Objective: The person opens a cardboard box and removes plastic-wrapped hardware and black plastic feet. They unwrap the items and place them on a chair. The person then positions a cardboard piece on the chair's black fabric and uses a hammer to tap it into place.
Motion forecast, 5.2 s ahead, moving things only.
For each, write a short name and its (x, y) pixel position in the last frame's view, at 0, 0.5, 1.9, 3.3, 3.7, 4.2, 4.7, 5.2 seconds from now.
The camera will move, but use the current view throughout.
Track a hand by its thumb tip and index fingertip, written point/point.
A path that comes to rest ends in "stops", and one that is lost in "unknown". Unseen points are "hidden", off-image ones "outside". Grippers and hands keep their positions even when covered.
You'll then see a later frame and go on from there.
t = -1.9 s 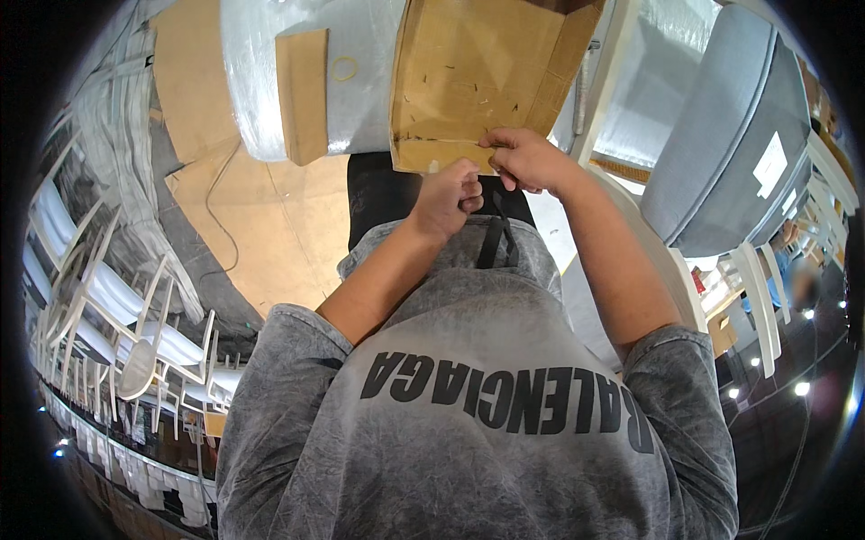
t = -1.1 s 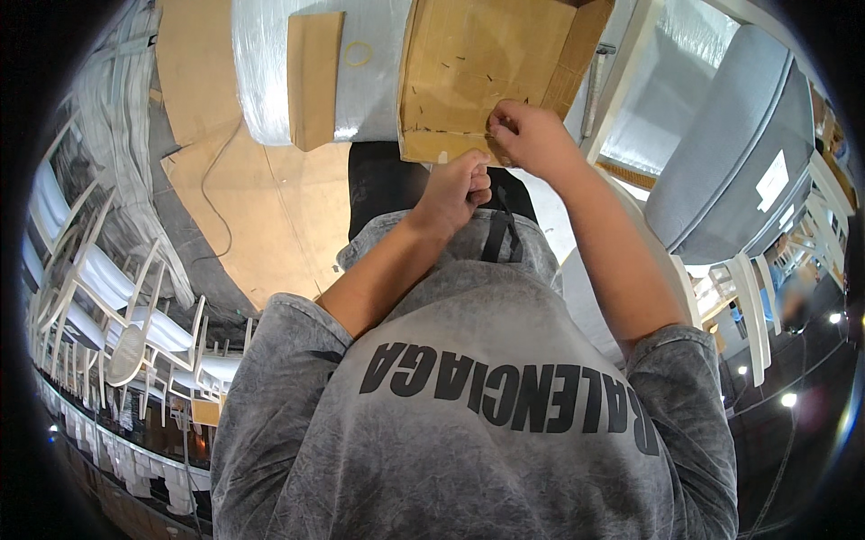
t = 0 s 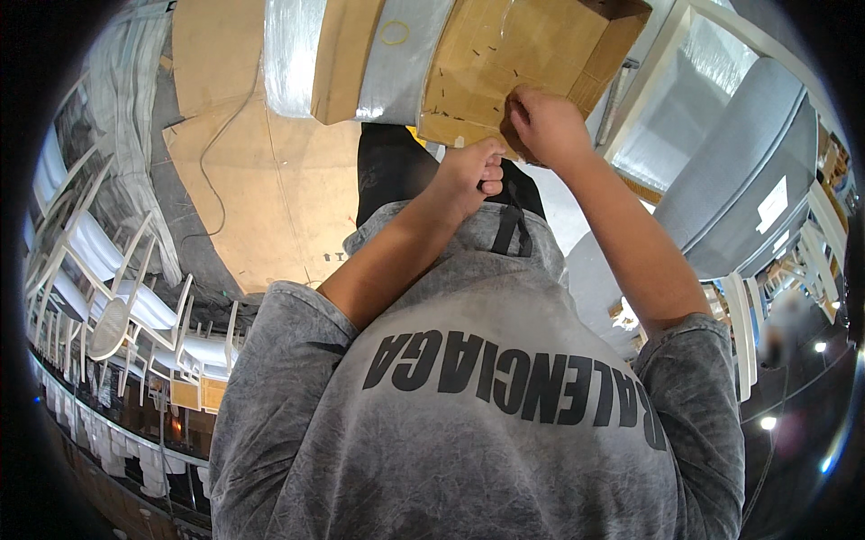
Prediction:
left hand: (503, 146)/(488, 149) (481, 130)/(470, 139) (438, 124)/(428, 130) (441, 126)/(432, 129) (442, 119)/(434, 120) stops
right hand: (514, 108)/(522, 104) (485, 114)/(500, 105) (446, 99)/(456, 91) (465, 112)/(478, 101) (467, 97)/(479, 91) (454, 101)/(459, 94) (510, 3)/(525, 4) (456, 69)/(466, 58)

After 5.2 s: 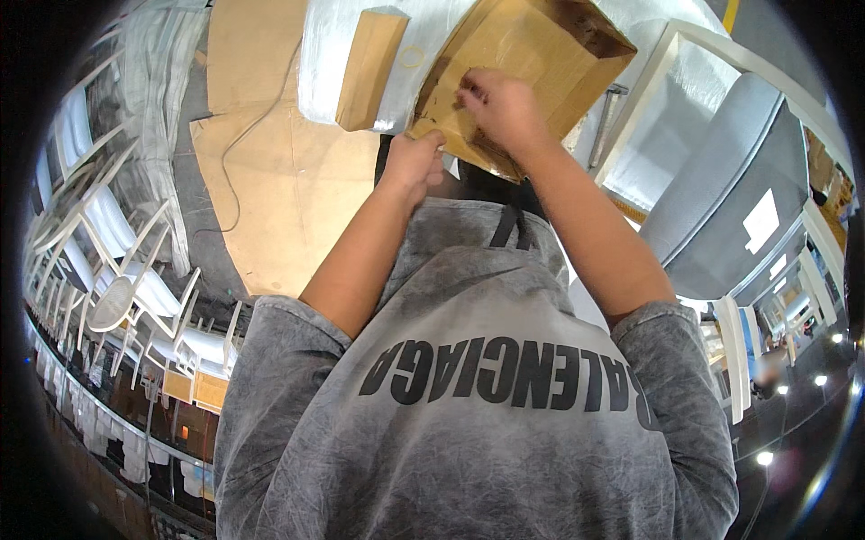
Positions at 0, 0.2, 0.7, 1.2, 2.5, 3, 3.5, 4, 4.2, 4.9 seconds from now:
right hand: (461, 92)/(472, 82) (439, 117)/(451, 108) (452, 109)/(462, 102) (469, 114)/(475, 108) (490, 79)/(493, 87) (535, 74)/(527, 78) (551, 63)/(545, 67) (574, 46)/(571, 48) (542, 48)/(551, 37) (539, 65)/(555, 16)

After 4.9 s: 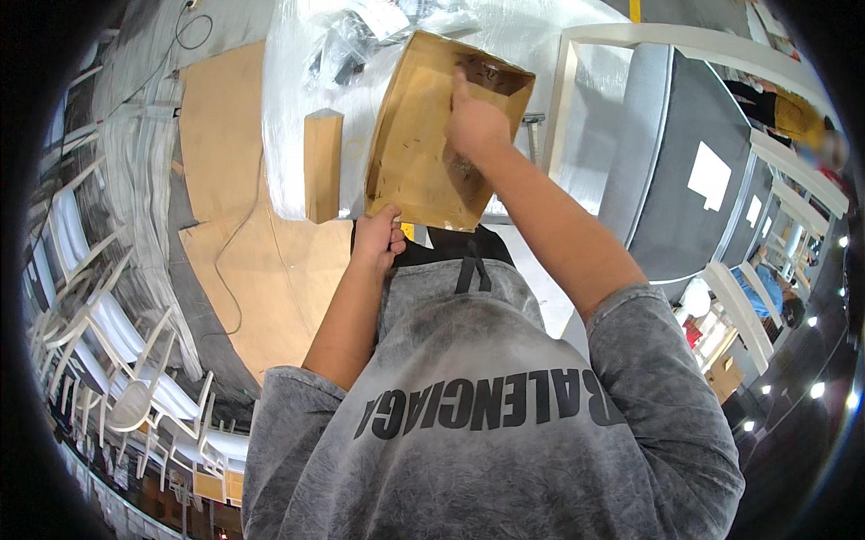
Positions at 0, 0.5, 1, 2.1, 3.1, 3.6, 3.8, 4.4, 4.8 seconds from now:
right hand: (461, 123)/(462, 73) (467, 129)/(479, 85) (466, 113)/(466, 70) (388, 194)/(409, 184) (403, 178)/(418, 172) (394, 187)/(409, 176) (395, 188)/(412, 179) (414, 179)/(430, 168) (382, 166)/(406, 159)

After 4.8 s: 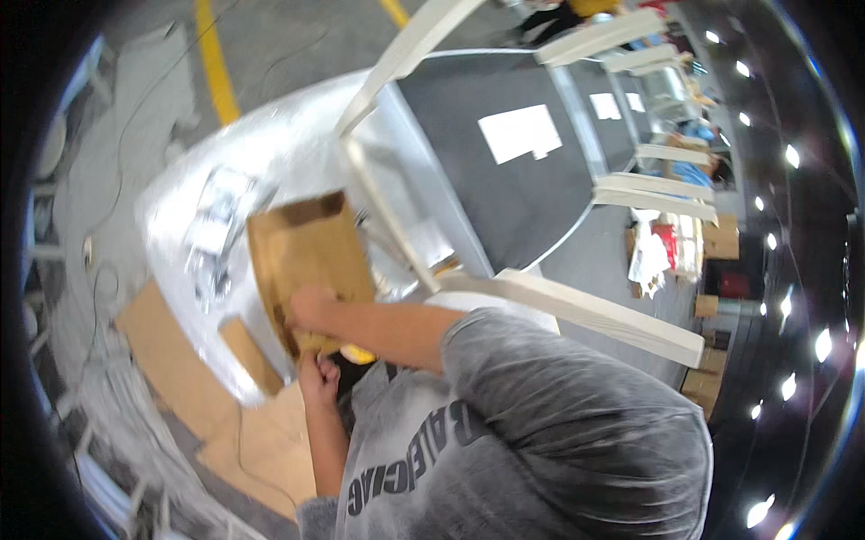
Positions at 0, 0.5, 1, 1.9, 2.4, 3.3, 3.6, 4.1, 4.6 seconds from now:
bunch of black plastic feet: hidden hidden hidden (315, 264) (314, 290) (306, 279) hidden hidden hidden
left hand: (312, 345)/(315, 351) (309, 337)/(308, 346) (307, 347)/(315, 364) (316, 252)/(305, 224) (309, 270)/(307, 252) (301, 262)/(297, 251) (290, 237)/(287, 222) (287, 232)/(280, 218) (305, 218)/(308, 218)
right hand: (289, 329)/(304, 312) (312, 326)/(317, 311) (326, 295)/(328, 289) (371, 265)/(362, 269) (347, 311)/(363, 295) (388, 290)/(397, 282) (397, 299)/(403, 294) stops

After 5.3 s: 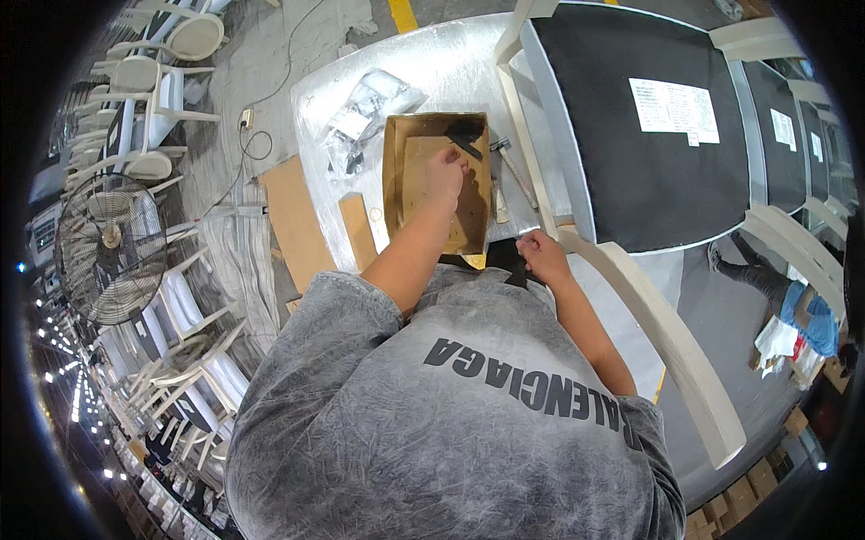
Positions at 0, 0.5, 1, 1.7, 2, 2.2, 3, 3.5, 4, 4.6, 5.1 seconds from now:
clear plastic bag of black feet: (342, 151) (342, 151) (342, 151) (342, 151) (342, 151) (342, 151) (342, 151) (351, 147) (333, 165) (332, 158) (306, 176)
left hand: (456, 160)/(456, 144) (453, 146)/(449, 136) (451, 167)/(448, 162) (432, 208)/(437, 205) (429, 208)/(435, 202) (426, 211)/(430, 205) (396, 203)/(390, 211) (350, 158)/(337, 151) (330, 163)/(332, 161) (336, 156)/(324, 157) (305, 173)/(293, 152)
right hand: (517, 243)/(522, 244) (519, 252)/(527, 251) (524, 253)/(530, 254) (460, 196)/(458, 189) (450, 211)/(443, 205) (453, 224)/(452, 220) (480, 176)/(490, 171) (485, 204)/(494, 200) (486, 215)/(492, 213) (482, 228)/(488, 223) (460, 201)/(460, 198)

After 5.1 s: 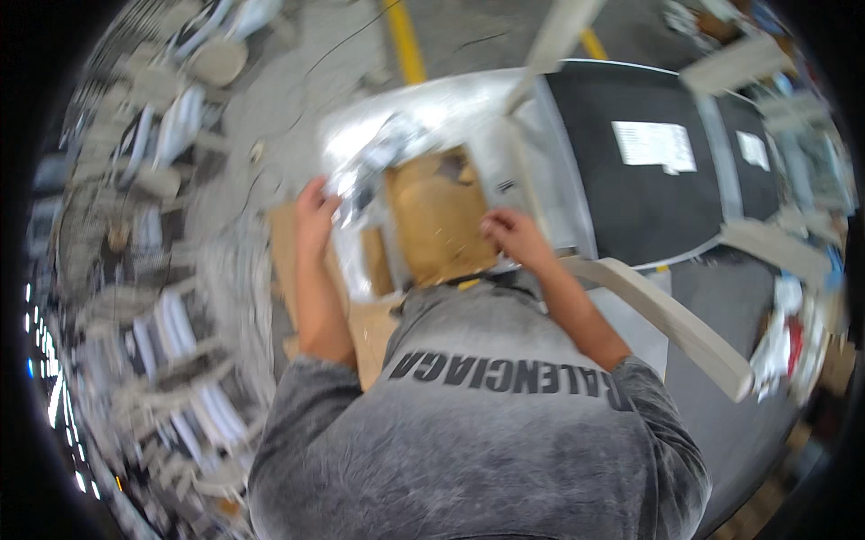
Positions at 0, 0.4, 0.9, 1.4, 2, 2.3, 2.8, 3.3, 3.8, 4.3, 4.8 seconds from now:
clear plastic bag of black feet: (351, 193) (425, 201) (442, 211) (421, 249) (430, 257) (444, 264) (465, 260) (463, 264) (467, 246) (463, 215) (450, 226)
left hand: (349, 191)/(339, 171) (418, 185)/(418, 172) (441, 200)/(445, 188) (431, 235)/(427, 223) (437, 243)/(430, 216) (447, 244)/(448, 235) (452, 229)/(456, 233) (462, 236)/(461, 233) (464, 219)/(462, 222) (459, 188)/(461, 195) (442, 199)/(448, 203)
right hand: (489, 226)/(487, 225) (448, 201)/(446, 186) (468, 201)/(474, 193) (440, 239)/(447, 219) (441, 248)/(448, 228) (452, 249)/(464, 238) (457, 244)/(464, 252) (462, 252)/(464, 262) (468, 228)/(474, 239) (463, 194)/(470, 206) (464, 212)/(463, 216)

